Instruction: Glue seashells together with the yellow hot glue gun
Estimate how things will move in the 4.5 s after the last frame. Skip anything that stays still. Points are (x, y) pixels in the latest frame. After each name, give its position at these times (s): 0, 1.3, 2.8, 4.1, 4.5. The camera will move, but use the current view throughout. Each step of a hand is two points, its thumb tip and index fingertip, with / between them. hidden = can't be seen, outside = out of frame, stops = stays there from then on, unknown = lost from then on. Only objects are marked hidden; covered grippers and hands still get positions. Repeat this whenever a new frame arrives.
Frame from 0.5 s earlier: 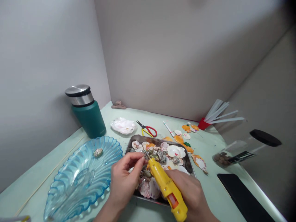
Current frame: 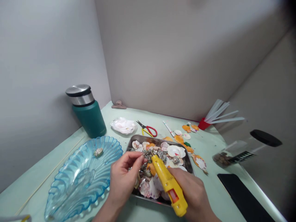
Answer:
yellow hot glue gun: (168, 184) (192, 155) (173, 182) (182, 197) (182, 197)
right hand: (167, 185)/(166, 173) (182, 159)/(183, 162) (168, 181)/(169, 182) (170, 167)/(168, 166) (155, 157)/(153, 157)

